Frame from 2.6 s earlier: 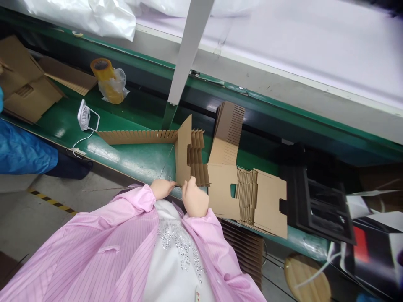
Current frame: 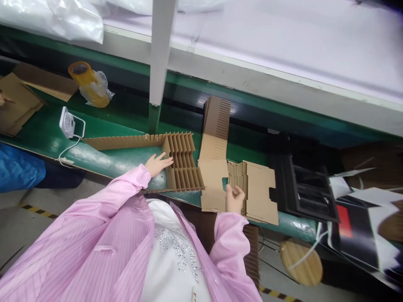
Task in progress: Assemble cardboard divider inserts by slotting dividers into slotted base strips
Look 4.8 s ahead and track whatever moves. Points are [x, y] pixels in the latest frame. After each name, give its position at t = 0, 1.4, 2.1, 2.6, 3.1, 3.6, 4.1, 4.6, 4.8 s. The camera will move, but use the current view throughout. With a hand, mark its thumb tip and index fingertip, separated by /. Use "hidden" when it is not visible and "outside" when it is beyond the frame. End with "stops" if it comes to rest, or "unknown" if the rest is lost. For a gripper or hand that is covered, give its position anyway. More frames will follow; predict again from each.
slotted cardboard grid assembly: [181, 162] [169, 156] [187, 157] [185, 155] [181, 157] [180, 154] [178, 162] stops
notched cardboard divider: [213, 185] [190, 166] [174, 162] [169, 160] [164, 160] [164, 157] [163, 159] stops
left hand: [157, 166]/[173, 164] [167, 193]/[168, 191] [167, 195]/[167, 193] [167, 194]/[167, 193] [167, 195]/[166, 194] [159, 168]/[173, 163] [165, 178]/[173, 169] [157, 178]/[171, 166] [158, 177]/[170, 166]
right hand: [226, 186]/[233, 188] [199, 197]/[206, 187] [183, 189]/[189, 178] [181, 188]/[185, 176] [176, 182]/[176, 167] [172, 177]/[175, 164] [168, 186]/[171, 176] [216, 187]/[232, 187] [214, 195]/[233, 198]

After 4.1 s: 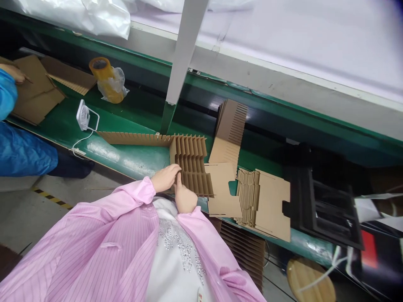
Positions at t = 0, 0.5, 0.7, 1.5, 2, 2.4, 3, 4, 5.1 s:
slotted cardboard grid assembly: [188, 162] [188, 163] [190, 163] [173, 159] [198, 164] [193, 163] [191, 164] [187, 164] [187, 164]
notched cardboard divider: [220, 189] [219, 185] [221, 189] [194, 165] [185, 161] [176, 158] [172, 158] [170, 163] hidden
left hand: [173, 176]/[182, 169] [165, 176]/[180, 165] [165, 175]/[179, 165] [168, 193]/[170, 192] [168, 194]/[170, 193] [169, 194]/[170, 195] [170, 196]/[170, 196] [159, 168]/[174, 164] [164, 175]/[168, 168]
right hand: [175, 186]/[178, 175] [224, 192]/[242, 194] [221, 199]/[241, 206] [199, 196]/[198, 190] [189, 192]/[191, 184] [181, 186]/[183, 179] [176, 185]/[180, 176] [243, 209]/[261, 219] [277, 227]/[280, 232]

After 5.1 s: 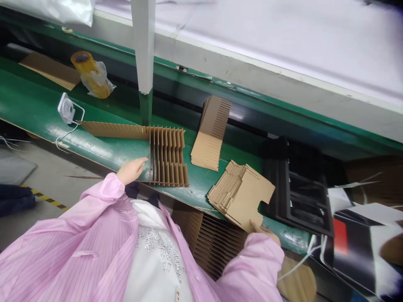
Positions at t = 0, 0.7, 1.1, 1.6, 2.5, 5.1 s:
slotted cardboard grid assembly: [166, 156] [166, 157] [151, 150] [151, 153] [172, 155] [163, 156]
notched cardboard divider: [249, 199] [215, 171] [142, 148] [135, 144] [133, 147] [142, 152]
notched cardboard divider: hidden [199, 180] [199, 180] [199, 180] [199, 180] [246, 201]
left hand: [143, 167]/[148, 161] [143, 183]/[146, 183] [144, 185]/[145, 185] [146, 186]/[146, 187] [146, 186]/[145, 187] [139, 166]/[147, 159]
right hand: [253, 216]/[256, 222] [227, 203]/[247, 197] [163, 181]/[176, 170] [160, 178]/[172, 167] [154, 179]/[162, 165] [245, 221]/[248, 229]

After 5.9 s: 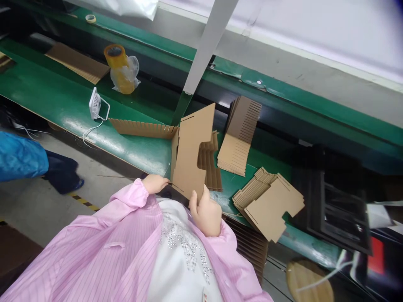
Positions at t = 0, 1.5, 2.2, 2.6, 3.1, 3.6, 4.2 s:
slotted cardboard grid assembly: [205, 158] [193, 158] stops
notched cardboard divider: [192, 153] [174, 149] [173, 149] [173, 147] [173, 143] [171, 148] [171, 154]
left hand: [167, 184]/[168, 183] [161, 160]/[177, 150] [171, 150]/[171, 154] [170, 147]/[170, 151] [171, 144]/[170, 148] [168, 147]/[169, 152] [170, 153]/[169, 157]
right hand: [193, 193]/[199, 184] [173, 179]/[176, 169] [230, 201]/[228, 197] [226, 200]/[223, 194] [222, 199]/[219, 193] [222, 195]/[220, 189] [220, 196]/[221, 187]

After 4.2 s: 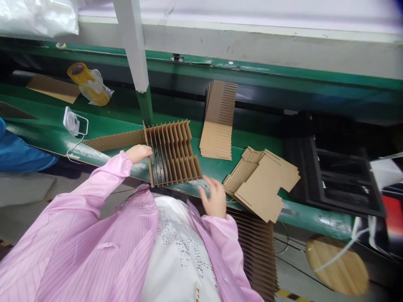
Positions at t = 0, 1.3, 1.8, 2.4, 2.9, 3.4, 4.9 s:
slotted cardboard grid assembly: [171, 153] [172, 152] [176, 150] [187, 144] [202, 136] [195, 134] [187, 146]
notched cardboard divider: [149, 155] [151, 156] [155, 152] [167, 147] hidden hidden hidden
notched cardboard divider: [266, 185] hidden [260, 185] [312, 153] [184, 134] [178, 139] [166, 145]
left hand: [148, 155]/[148, 159] [148, 162]/[148, 154] [164, 160]/[158, 150] [172, 156]/[168, 151] [167, 176]/[172, 174] stops

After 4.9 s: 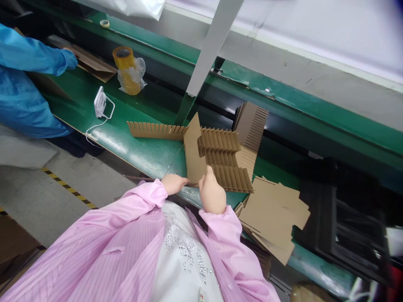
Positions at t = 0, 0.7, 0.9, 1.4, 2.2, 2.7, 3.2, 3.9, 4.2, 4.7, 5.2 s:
slotted cardboard grid assembly: [215, 158] [213, 157] [212, 157] [212, 155] [207, 156] [225, 155] [220, 160] [215, 159] [214, 159] stops
notched cardboard divider: [273, 211] [273, 211] [273, 211] [273, 211] [283, 162] [208, 148] [198, 148] [191, 149] [188, 148] [186, 148] [186, 154]
left hand: [186, 183]/[190, 182] [186, 183]/[189, 181] [185, 171]/[190, 162] [174, 158]/[192, 156] [188, 179]/[186, 177] [183, 183]/[183, 183] [183, 183]/[182, 185] [184, 184]/[181, 186] [184, 183]/[181, 186] [185, 181]/[182, 181] [173, 156]/[191, 145]
right hand: [204, 177]/[208, 167] [198, 177]/[199, 161] [198, 176]/[197, 161] [226, 180]/[227, 171] [278, 213]/[274, 218] [217, 186]/[220, 181] [203, 178]/[208, 174] [194, 180]/[197, 180] [192, 177]/[195, 179] [191, 172]/[191, 173] [191, 176]/[192, 178]

